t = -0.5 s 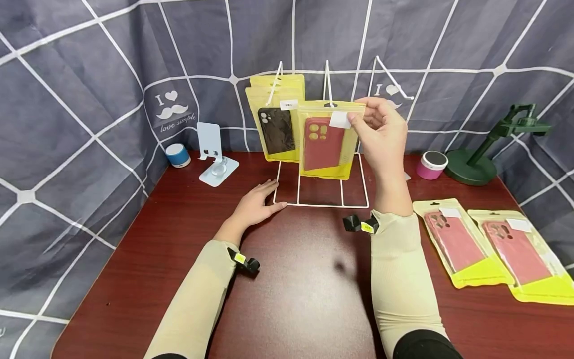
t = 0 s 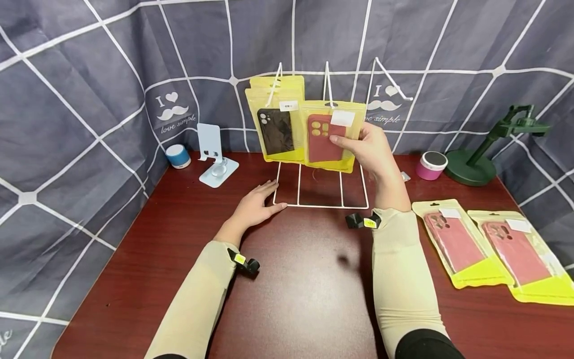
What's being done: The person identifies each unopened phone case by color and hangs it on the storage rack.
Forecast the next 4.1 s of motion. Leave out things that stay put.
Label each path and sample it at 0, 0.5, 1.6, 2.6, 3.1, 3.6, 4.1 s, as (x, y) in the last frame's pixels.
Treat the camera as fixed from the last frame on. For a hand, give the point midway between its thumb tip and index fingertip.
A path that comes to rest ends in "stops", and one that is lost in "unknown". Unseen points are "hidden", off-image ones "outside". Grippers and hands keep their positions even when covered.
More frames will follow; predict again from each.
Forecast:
pink phone case in yellow pouch: (330, 137) (333, 128) (329, 124) stops
right hand: (335, 134) (342, 127) (346, 127) (354, 126) (374, 151) (391, 162) (424, 177)

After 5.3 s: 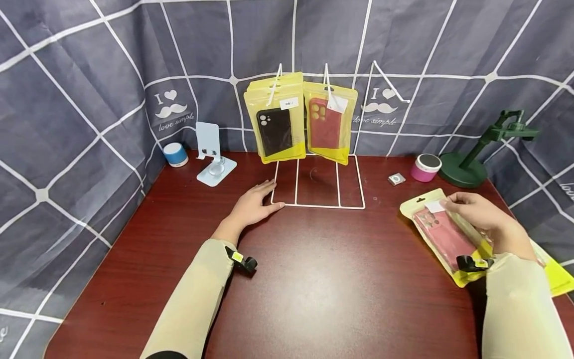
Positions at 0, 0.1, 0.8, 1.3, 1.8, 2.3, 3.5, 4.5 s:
pink phone case in yellow pouch: (448, 236) (444, 237) (439, 244) (429, 206) (418, 194) (409, 190) (342, 149) (336, 151)
right hand: (445, 206) (443, 205) (429, 214) (433, 184) (427, 174) (419, 168) (352, 122) (345, 125)

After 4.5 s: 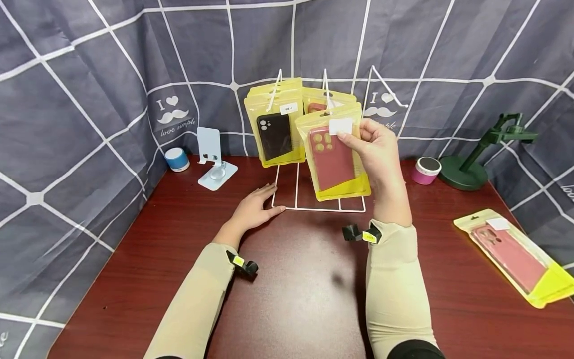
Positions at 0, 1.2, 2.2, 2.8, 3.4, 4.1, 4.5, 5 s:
pink phone case in yellow pouch: (335, 155) (328, 132) (327, 131) (330, 127) stops
right hand: (344, 129) (338, 137) (339, 136) (346, 138) (356, 129) (366, 138) (377, 148) (391, 160)

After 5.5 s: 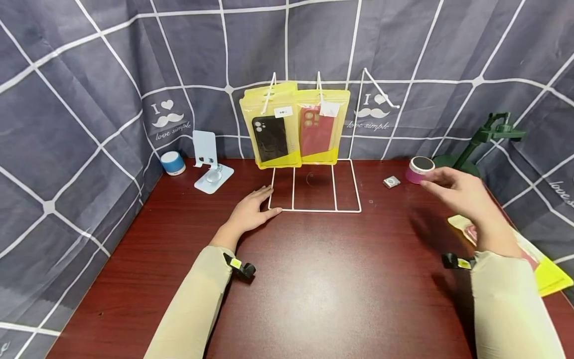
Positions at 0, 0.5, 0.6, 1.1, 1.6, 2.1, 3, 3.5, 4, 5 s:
pink phone case in yellow pouch: (515, 249) (496, 242) (487, 240) (454, 232) (447, 226) (442, 205) (424, 192) (363, 173) (330, 148) (332, 148)
right hand: (427, 182) (487, 228) (480, 227) (452, 211) (447, 204) (448, 189) (435, 174) (372, 156) (336, 135) (338, 137)

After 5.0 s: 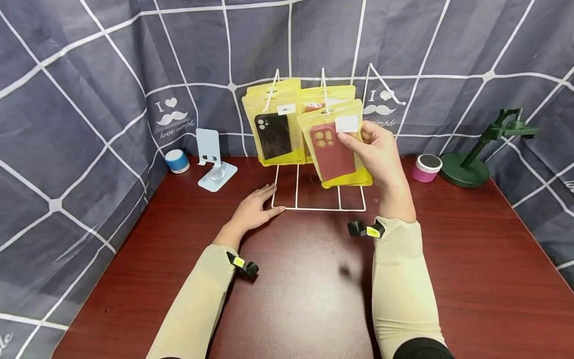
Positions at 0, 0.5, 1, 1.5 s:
pink phone case in yellow pouch: (335, 147) (325, 140) (327, 135) hidden

